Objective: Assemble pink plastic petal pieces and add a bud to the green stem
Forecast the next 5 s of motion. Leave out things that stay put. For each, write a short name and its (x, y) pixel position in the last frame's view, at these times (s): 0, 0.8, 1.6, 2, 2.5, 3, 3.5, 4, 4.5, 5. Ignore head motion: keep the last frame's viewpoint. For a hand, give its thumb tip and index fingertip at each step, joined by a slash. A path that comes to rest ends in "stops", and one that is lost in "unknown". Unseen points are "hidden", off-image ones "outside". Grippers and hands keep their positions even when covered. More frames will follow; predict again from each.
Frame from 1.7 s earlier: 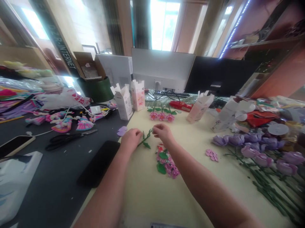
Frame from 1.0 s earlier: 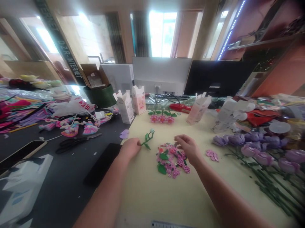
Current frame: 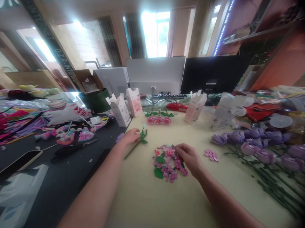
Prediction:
green plastic stem with leaves and white bud: (138, 142) (136, 147) (136, 149) (133, 150) (131, 150) (130, 150) (130, 150) (130, 149) stops
left hand: (141, 136)/(140, 132) (141, 137)/(139, 139) (136, 136)/(134, 139) (133, 137)/(130, 138) (132, 136)/(130, 135) stops
right hand: (175, 148)/(175, 151) (134, 151)/(136, 153) (137, 158)/(136, 161) (135, 159)/(136, 162) (133, 160)/(134, 163) (133, 159)/(134, 162) (133, 159)/(134, 163) (134, 159)/(134, 162) (135, 159)/(135, 162) (136, 158)/(135, 161)

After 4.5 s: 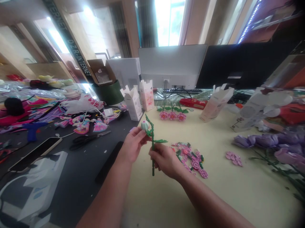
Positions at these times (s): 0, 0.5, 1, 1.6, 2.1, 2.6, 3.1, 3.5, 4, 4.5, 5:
green plastic stem with leaves and white bud: (153, 144) (154, 143) (154, 138) (149, 135) (149, 132) (149, 129) stops
left hand: (148, 130)/(148, 128) (149, 130)/(149, 129) (143, 129)/(143, 131) (152, 134)/(152, 137) unknown
right hand: (152, 154)/(153, 158) (153, 153)/(153, 157) (150, 142)/(152, 146) (146, 141)/(145, 142) (171, 155)/(167, 155) (193, 152)/(187, 153) (203, 144)/(198, 145) (209, 141)/(204, 141) (210, 142)/(204, 141) (207, 147)/(207, 151) (203, 155)/(201, 156)

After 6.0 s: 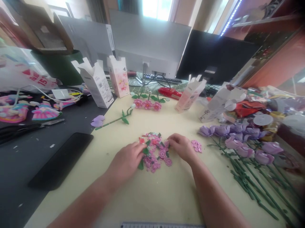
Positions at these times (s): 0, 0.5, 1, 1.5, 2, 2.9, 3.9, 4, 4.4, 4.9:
small green plastic connector piece: hidden hidden (159, 148) (150, 145) (149, 144) (144, 142) (146, 144) stops
left hand: (142, 152)/(147, 148) (143, 151)/(147, 150) (149, 155)/(154, 153) (149, 150)/(149, 157) (149, 149)/(148, 147) (144, 143)/(144, 148) (147, 144)/(145, 147) (147, 144)/(145, 147) (146, 147)/(145, 146) (146, 147)/(145, 146)
right hand: (170, 141)/(169, 143) (168, 147)/(165, 147) (163, 148)/(162, 150) (155, 148)/(152, 149) (153, 150)/(150, 149) (170, 140)/(167, 142) (164, 143)/(164, 147) (164, 142)/(163, 146) (158, 145)/(153, 143) (155, 146)/(153, 146)

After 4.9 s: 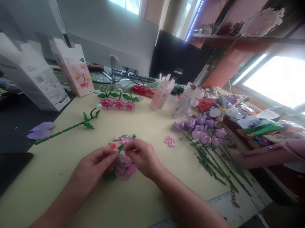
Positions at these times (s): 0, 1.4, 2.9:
right hand: (127, 152)/(124, 152) (121, 159)/(121, 159) (123, 159)/(117, 157)

